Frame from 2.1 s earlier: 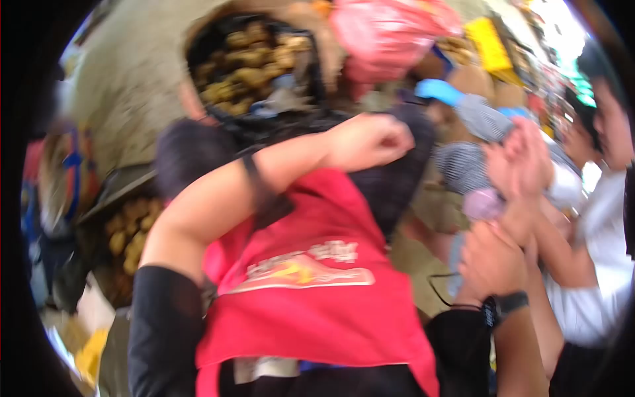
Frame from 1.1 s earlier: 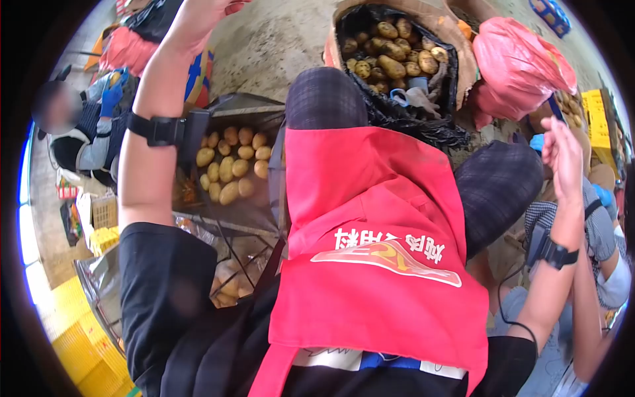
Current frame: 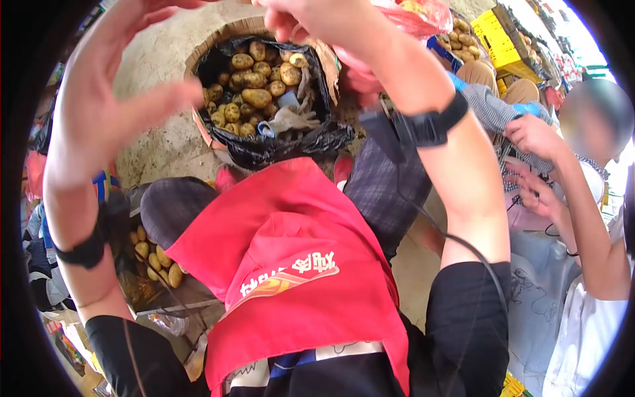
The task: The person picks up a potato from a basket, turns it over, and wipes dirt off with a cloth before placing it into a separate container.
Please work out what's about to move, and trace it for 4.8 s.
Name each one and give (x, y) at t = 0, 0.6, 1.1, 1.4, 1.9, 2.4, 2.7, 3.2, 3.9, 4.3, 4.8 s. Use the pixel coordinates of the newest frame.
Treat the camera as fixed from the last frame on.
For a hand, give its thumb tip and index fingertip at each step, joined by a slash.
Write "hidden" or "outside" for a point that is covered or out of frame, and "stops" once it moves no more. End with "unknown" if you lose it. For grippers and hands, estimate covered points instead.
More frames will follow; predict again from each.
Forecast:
left hand: (197, 97)/outside (261, 316)/(171, 92) unknown
right hand: outside/(266, 13) (333, 52)/(328, 62) (341, 58)/(333, 65) (339, 62)/(334, 69) (376, 39)/(370, 47) (421, 10)/(418, 19) (347, 14)/(340, 23) (345, 89)/(345, 99) (316, 87)/(317, 94) (264, 129)/(275, 119) (281, 112)/(281, 111)

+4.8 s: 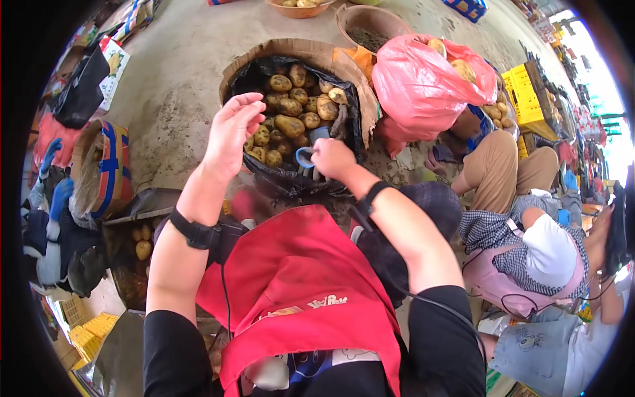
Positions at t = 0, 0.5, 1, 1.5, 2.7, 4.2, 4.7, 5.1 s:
left hand: (258, 104)/(260, 96) (316, 136)/(319, 128) (317, 122)/(325, 135) (308, 115)/(328, 110) (231, 98)/(249, 97) (315, 131)/(307, 128) (330, 155)/(323, 146) (337, 156)/(331, 150)
right hand: (318, 154)/(317, 151) (326, 141)/(334, 136) (322, 133)/(326, 130) (289, 160)/(295, 160) (319, 149)/(324, 143) (320, 144)/(323, 151) (318, 109)/(301, 118) (305, 81)/(278, 88)

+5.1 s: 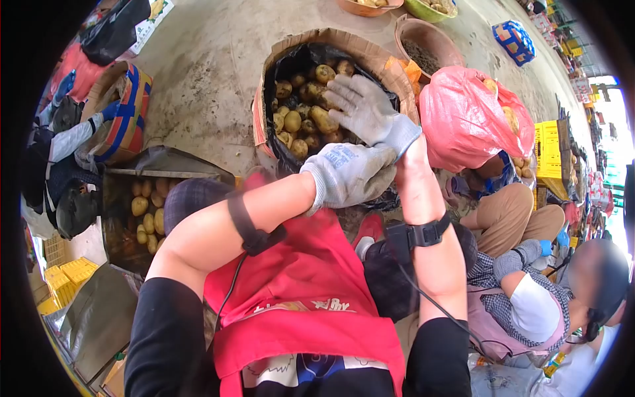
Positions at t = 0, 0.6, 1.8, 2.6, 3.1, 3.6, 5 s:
large oblong potato: (322, 119) (322, 119) (322, 119) (346, 123) (393, 93) (369, 115) (382, 97)
left hand: (385, 175)/(380, 166) (384, 197)/(381, 189) (320, 131)/(333, 114) (329, 126)/(335, 118) (385, 98)/(374, 84) (344, 92)/(350, 94) (352, 77)/(371, 85)
right hand: (368, 85)/(336, 83) (381, 94)/(365, 90) (450, 119)/(432, 111) (442, 117)/(424, 110) (380, 133)/(389, 107) (394, 114)/(368, 118) (463, 119)/(464, 105)

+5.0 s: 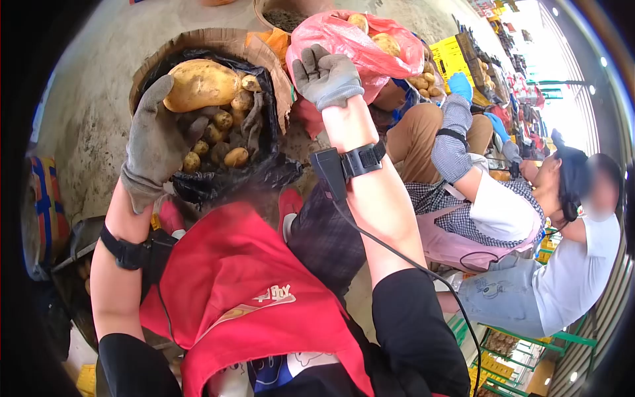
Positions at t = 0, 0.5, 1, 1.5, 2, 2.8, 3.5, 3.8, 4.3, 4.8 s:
large oblong potato: (201, 85) (210, 90) (216, 91) (218, 103) (213, 97) (208, 107) (52, 173) (111, 285) hidden hidden
left hand: (172, 82)/(201, 77) (176, 81)/(208, 77) (197, 120)/(200, 67) (225, 129)/(210, 82) (205, 115)/(201, 78) (222, 132)/(197, 77) (49, 175)/(44, 158) (116, 284)/(106, 280) (168, 97)/(172, 80) (206, 100)/(208, 94)
right hand: (323, 62)/(320, 48) (320, 55)/(312, 48) (236, 104)/(229, 86) (218, 118)/(235, 81) (244, 92)/(246, 74) (252, 90)/(238, 95) (284, 72)/(262, 73) (280, 82)/(261, 82) (285, 69)/(270, 70) (283, 85)/(279, 80)

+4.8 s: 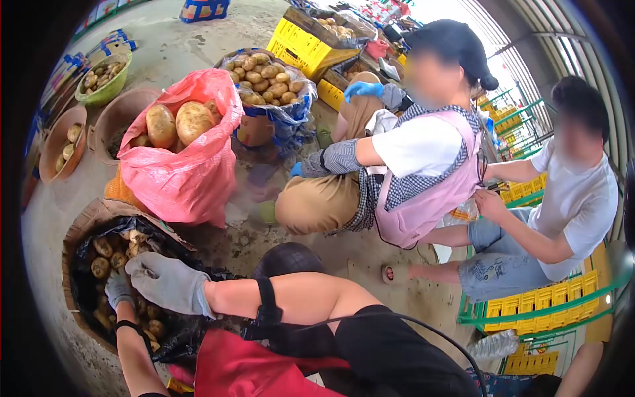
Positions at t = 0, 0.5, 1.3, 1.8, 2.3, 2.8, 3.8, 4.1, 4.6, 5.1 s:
round yellow potato: (181, 299) (181, 299) hidden hidden (112, 312) (90, 327) (128, 344) (132, 348) (125, 343) (130, 343)
left hand: (123, 276)/(119, 269) (132, 297)/(127, 285) (183, 306)/(184, 287) (187, 308)/(178, 292) (116, 332)/(92, 296) (90, 376)/(69, 327) (131, 373)/(122, 341) (132, 376)/(121, 342) (140, 368)/(112, 336) (131, 375)/(128, 342)
right hand: (137, 275)/(133, 266) (148, 273)/(142, 268) (136, 234)/(130, 234) (132, 240)/(129, 235) (133, 327)/(126, 324) (97, 323)/(90, 340) (136, 360)/(117, 322) (121, 317)/(120, 320) (123, 338)/(119, 329) (143, 361)/(115, 326)

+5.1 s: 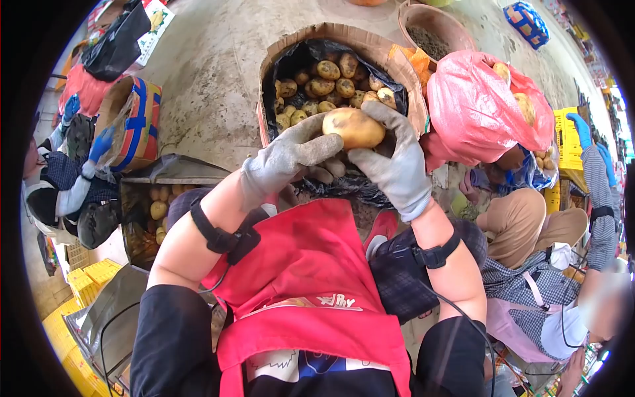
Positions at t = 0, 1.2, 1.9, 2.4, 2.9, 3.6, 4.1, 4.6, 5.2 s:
round yellow potato: (353, 129) (362, 128) (351, 134) (161, 103) hidden hidden hidden hidden hidden
left hand: (339, 140)/(346, 126) (353, 148)/(354, 101) (357, 160)/(354, 104) (139, 147)/(178, 61) unknown
right hand: (351, 151)/(365, 107) (356, 139)/(363, 106) (370, 128)/(365, 109) (394, 142)/(382, 118) (403, 127)/(384, 114) (375, 115)/(373, 107) (383, 116)/(385, 114) (387, 100)/(381, 79) (380, 100)/(384, 84)

